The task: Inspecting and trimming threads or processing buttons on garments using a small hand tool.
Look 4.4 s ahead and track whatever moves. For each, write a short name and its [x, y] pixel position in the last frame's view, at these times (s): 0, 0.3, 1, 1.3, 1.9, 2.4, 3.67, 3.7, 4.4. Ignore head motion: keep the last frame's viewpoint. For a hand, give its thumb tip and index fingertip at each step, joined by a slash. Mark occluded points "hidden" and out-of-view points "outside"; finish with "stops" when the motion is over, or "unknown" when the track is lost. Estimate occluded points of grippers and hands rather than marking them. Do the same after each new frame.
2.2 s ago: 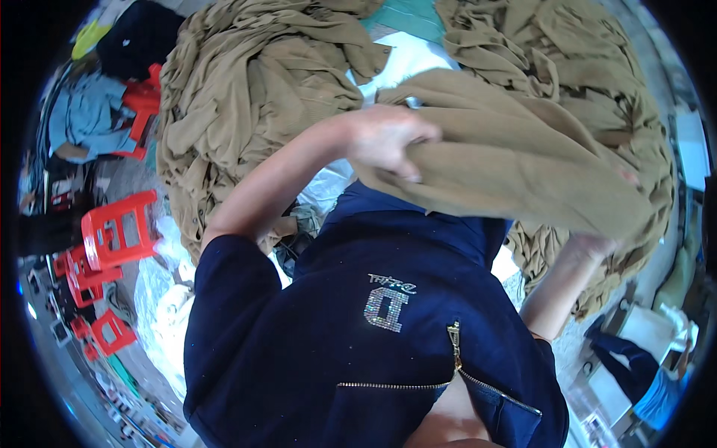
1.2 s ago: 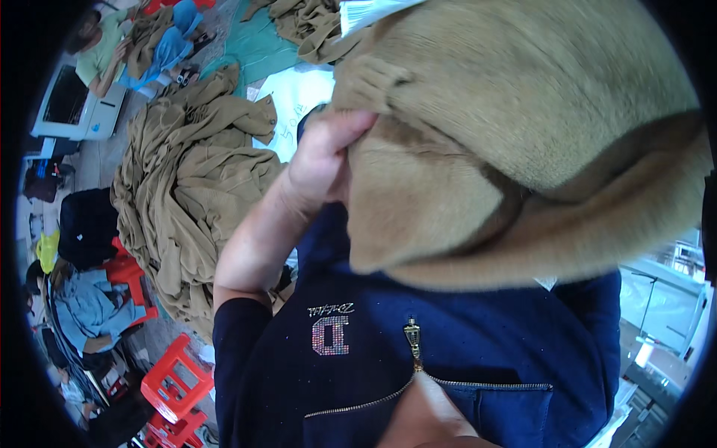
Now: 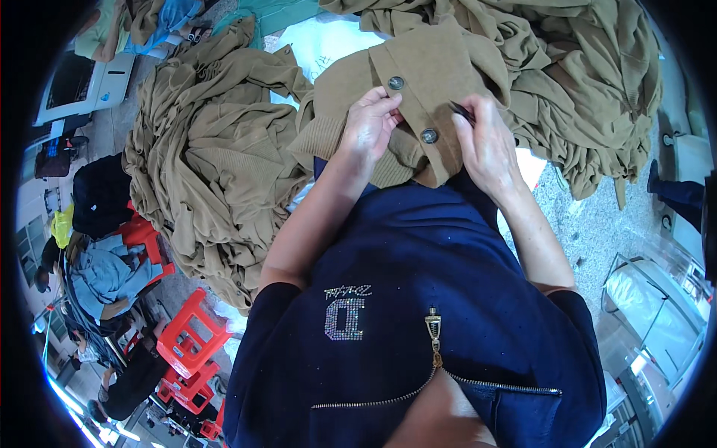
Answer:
small black thread snips: [462, 111] [407, 93] [420, 85] [455, 118] [450, 136] [450, 148] [457, 141] [459, 142] [444, 162]
left hand: [397, 95]/[401, 89] [391, 98]/[392, 87] [395, 97]/[399, 89] [415, 130]/[421, 127] [423, 139]/[425, 129] [367, 86]/[362, 85] [426, 139]/[432, 129] [426, 141]/[432, 130] [420, 148]/[423, 148]
right hand: [455, 119]/[463, 105] [416, 105]/[421, 93] [424, 95]/[428, 88] [458, 126]/[460, 115] [441, 153]/[455, 130] [455, 158]/[451, 139] [449, 148]/[452, 126] [446, 150]/[450, 128] [433, 166]/[433, 159]

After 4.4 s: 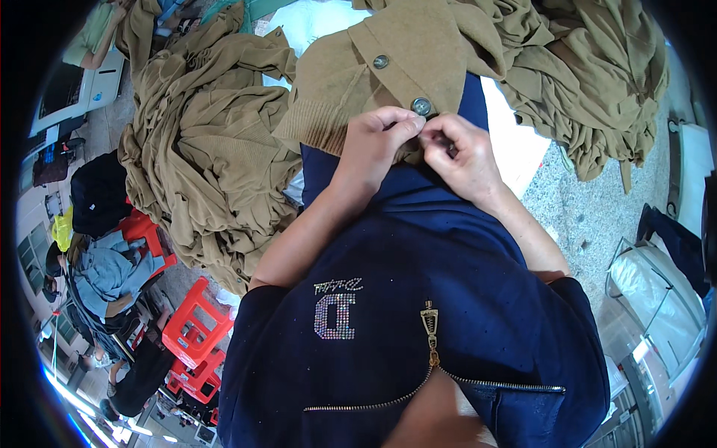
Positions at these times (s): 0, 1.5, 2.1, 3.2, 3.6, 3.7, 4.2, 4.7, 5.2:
khaki buttoned knit cardigan: [390, 74] [395, 70] [393, 78] [383, 75] [385, 82] [381, 80] [376, 99] [377, 102] [402, 103]
small black thread snips: [441, 139] [417, 122] [439, 105] [463, 124] [446, 161] [449, 166] [398, 52] [580, 75] [681, 136]
left hand: [415, 124]/[419, 124] [388, 87]/[390, 87] [319, 67]/[319, 60] [428, 105]/[427, 107] [440, 118]/[435, 122] [446, 125]/[441, 125] [302, 106]/[287, 96] [465, 193]/[463, 189] [448, 108]/[449, 97]
right hand: [429, 143]/[430, 136] [432, 135]/[434, 124] [437, 120]/[439, 105] [463, 136]/[469, 111] [447, 171]/[451, 153] [453, 169]/[457, 152] [404, 69]/[410, 46] [555, 21]/[553, 8] [669, 113]/[669, 111]

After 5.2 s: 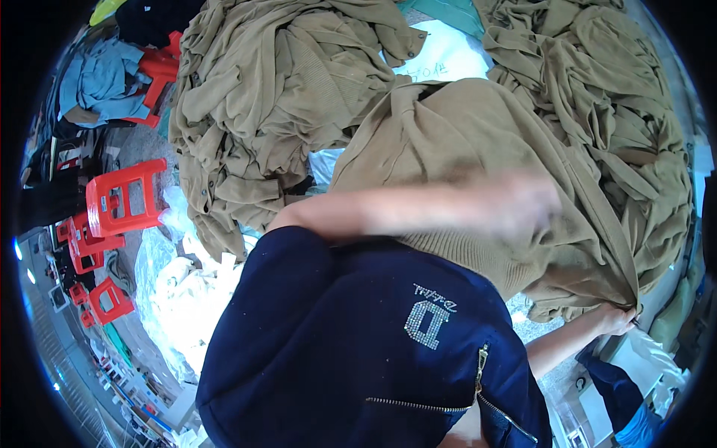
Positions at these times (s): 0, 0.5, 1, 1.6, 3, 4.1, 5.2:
khaki buttoned knit cardigan: [476, 174] [471, 177] [515, 168] [463, 186] [498, 161] [478, 177] [505, 146]
small black thread snips: [636, 323] [654, 313] [640, 419] [641, 289] [478, 209] hidden [489, 189]
left hand: [530, 211]/[533, 205] [364, 90]/[360, 88] [361, 160]/[351, 157] [373, 147]/[359, 126] [461, 183]/[467, 161] [372, 166]/[368, 159] [463, 178]/[466, 161]
right hand: [638, 305]/[638, 304] [656, 293]/[660, 292] [672, 336]/[682, 329] [640, 262]/[651, 253] [468, 190]/[478, 180] [500, 201]/[503, 191] [466, 175]/[486, 161]

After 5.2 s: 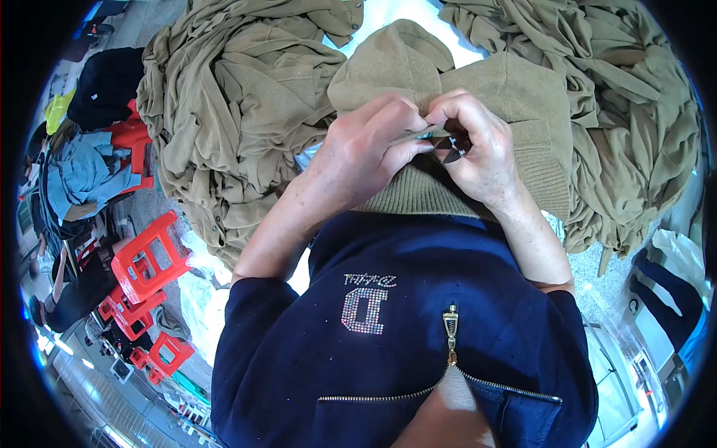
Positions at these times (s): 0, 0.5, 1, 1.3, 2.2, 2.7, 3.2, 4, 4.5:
khaki buttoned knit cardigan: [454, 95] [441, 125] [437, 128] [456, 100] [454, 101] [456, 98] [459, 95] [462, 128] [479, 94]
small black thread snips: [453, 148] [480, 170] [508, 195] [483, 207] [478, 146] [477, 149] [481, 141] [477, 166] [474, 185]
left hand: [419, 146]/[412, 128] [393, 135]/[389, 123] [372, 136]/[376, 133] [434, 147]/[436, 132] [435, 159]/[440, 132] [432, 156]/[440, 131] [429, 135]/[435, 122] [367, 141]/[362, 133] [440, 150]/[431, 124]
right hand: [424, 140]/[438, 120] [457, 140]/[457, 120] [492, 154]/[488, 138] [448, 169]/[452, 164] [455, 143]/[460, 130] [456, 144]/[459, 135] [458, 130]/[466, 128] [520, 120]/[523, 108] [459, 152]/[456, 142]

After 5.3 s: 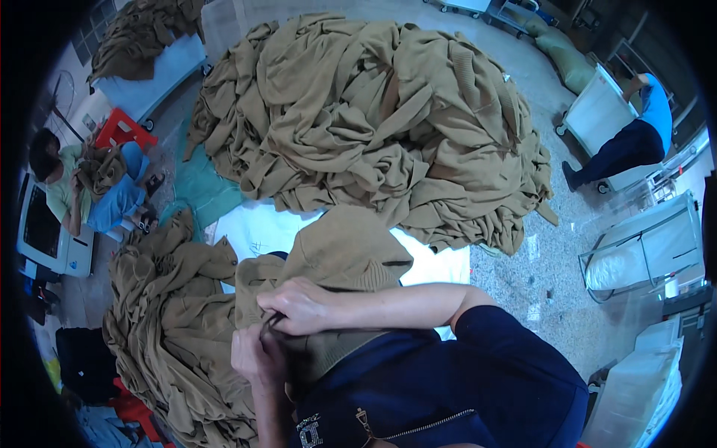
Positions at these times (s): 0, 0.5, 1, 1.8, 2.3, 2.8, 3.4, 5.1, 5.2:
khaki buttoned knit cardigan: [330, 274] [318, 144] hidden hidden hidden hidden hidden hidden hidden
khaki buttoned knit cardigan: hidden hidden [215, 353] [185, 365] [158, 414] [281, 272] [336, 266] [328, 273] [329, 270]
left hand: [262, 329]/[263, 325] [247, 337]/[244, 334] [210, 357]/[194, 369] [230, 392]/[236, 373] [93, 265]/[103, 245] [77, 239]/[82, 235] [345, 251]/[359, 256] [266, 255]/[276, 246] [278, 261]/[291, 255]

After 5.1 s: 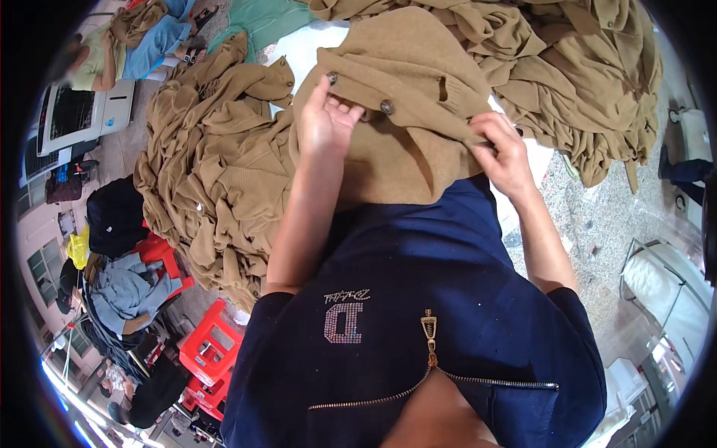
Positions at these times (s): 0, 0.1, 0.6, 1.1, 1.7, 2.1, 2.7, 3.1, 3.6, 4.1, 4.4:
khaki buttoned knit cardigan: [398, 112] [399, 109] [402, 102] [409, 102] [400, 129] [368, 142] [378, 137] [377, 143] [302, 153] [312, 174] [307, 177]
small black thread snips: hidden hidden [495, 120] [497, 119] [466, 108] [444, 102] [657, 123] [654, 125] [359, 206] [336, 123] [354, 171]
left hand: [323, 76]/[338, 68] [338, 85]/[356, 81] [437, 120]/[447, 134] [411, 116]/[418, 116] [334, 150]/[339, 147] [293, 150]/[283, 145] [415, 243]/[416, 233] [278, 148]/[266, 133] [212, 132]/[228, 126] [250, 192]/[253, 191] [260, 154]/[265, 150]
right hand: [471, 142]/[474, 132] [480, 132]/[480, 138] [474, 115]/[468, 127] [474, 116]/[468, 126] [538, 134]/[538, 132] [455, 103]/[446, 85] [637, 100]/[637, 92] [629, 97]/[634, 89] [362, 193]/[334, 194] [331, 140]/[312, 142] [329, 140]/[297, 142]

